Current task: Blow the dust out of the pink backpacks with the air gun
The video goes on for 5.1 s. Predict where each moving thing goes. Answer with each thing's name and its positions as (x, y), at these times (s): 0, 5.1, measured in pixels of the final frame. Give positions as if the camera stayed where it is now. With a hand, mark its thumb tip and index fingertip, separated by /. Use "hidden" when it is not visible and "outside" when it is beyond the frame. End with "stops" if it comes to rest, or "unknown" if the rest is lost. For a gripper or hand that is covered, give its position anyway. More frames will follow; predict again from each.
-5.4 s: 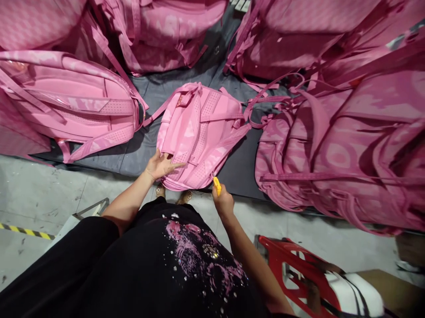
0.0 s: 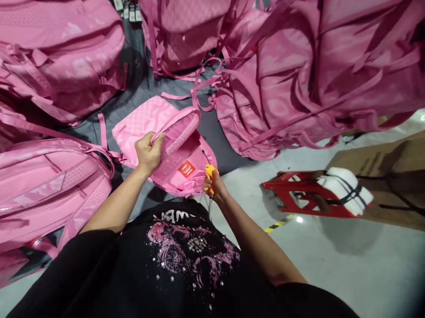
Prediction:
yellow air gun: (210, 178) (119, 133)
pink shark-print backpack: (166, 146) (178, 141)
pink shark-print backpack: (50, 194) (86, 185)
left hand: (165, 132)/(157, 146) (91, 206)/(89, 199)
right hand: (212, 165)/(206, 175) (122, 145)/(130, 147)

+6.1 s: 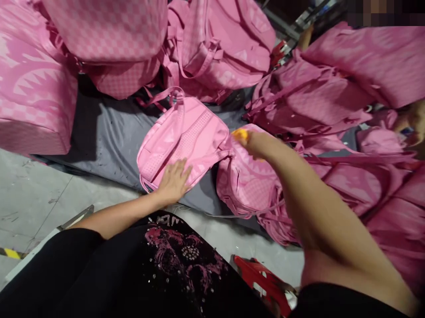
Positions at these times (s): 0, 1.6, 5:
yellow air gun: (240, 135) (183, 196) hidden
pink shark-print backpack: (183, 146) (191, 149) (208, 174)
left hand: (188, 183)/(188, 164) (155, 155)/(165, 159) (221, 196)/(216, 199)
right hand: (223, 150)/(233, 153) (184, 203)/(188, 201) unknown

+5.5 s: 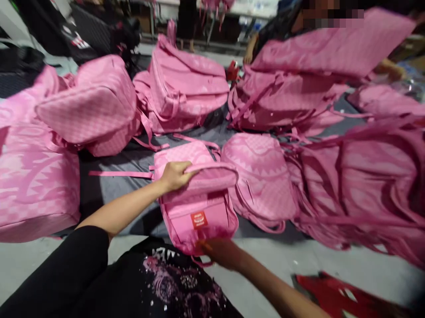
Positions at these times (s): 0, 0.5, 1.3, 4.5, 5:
yellow air gun: (202, 245) (219, 199) hidden hidden hidden
pink shark-print backpack: (196, 196) (184, 191) (201, 191) (289, 174) (289, 174)
pink shark-print backpack: (186, 81) (186, 81) (186, 81) (186, 81) (204, 71)
left hand: (197, 174)/(187, 180) (183, 168)/(173, 177) (209, 179)/(197, 185) (216, 131)/(221, 115) (194, 110)/(202, 107)
right hand: (200, 250)/(197, 245) (216, 205)/(222, 206) unknown

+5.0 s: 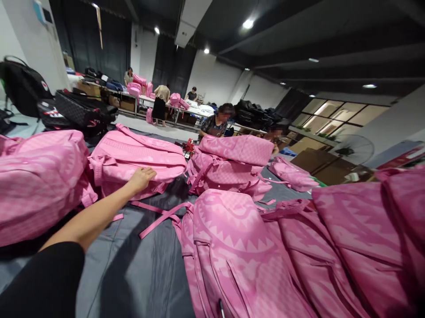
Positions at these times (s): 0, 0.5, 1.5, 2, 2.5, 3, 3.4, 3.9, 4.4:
yellow air gun: hidden hidden (150, 249) (110, 316) (163, 268) outside outside outside outside
pink shark-print backpack: (138, 161) (133, 191) (116, 296) (120, 286) (106, 300) (119, 290) (116, 297) (121, 280) (121, 289)

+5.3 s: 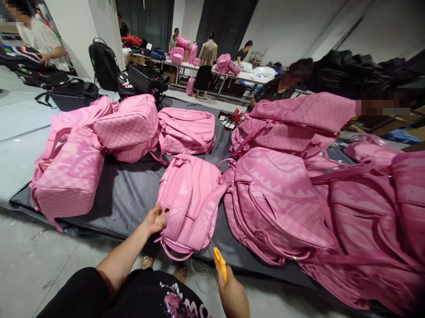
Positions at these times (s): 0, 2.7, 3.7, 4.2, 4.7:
yellow air gun: (220, 263) (210, 289) (197, 259) (192, 246) (219, 218)
pink shark-print backpack: (189, 201) (171, 190) (204, 199) (189, 184) (182, 179)
left hand: (163, 202)/(167, 206) (160, 225)/(173, 213) (212, 207)/(210, 207) (198, 174)/(192, 179) (189, 171)/(184, 178)
right hand: (219, 266)/(217, 271) (210, 292)/(205, 294) unknown

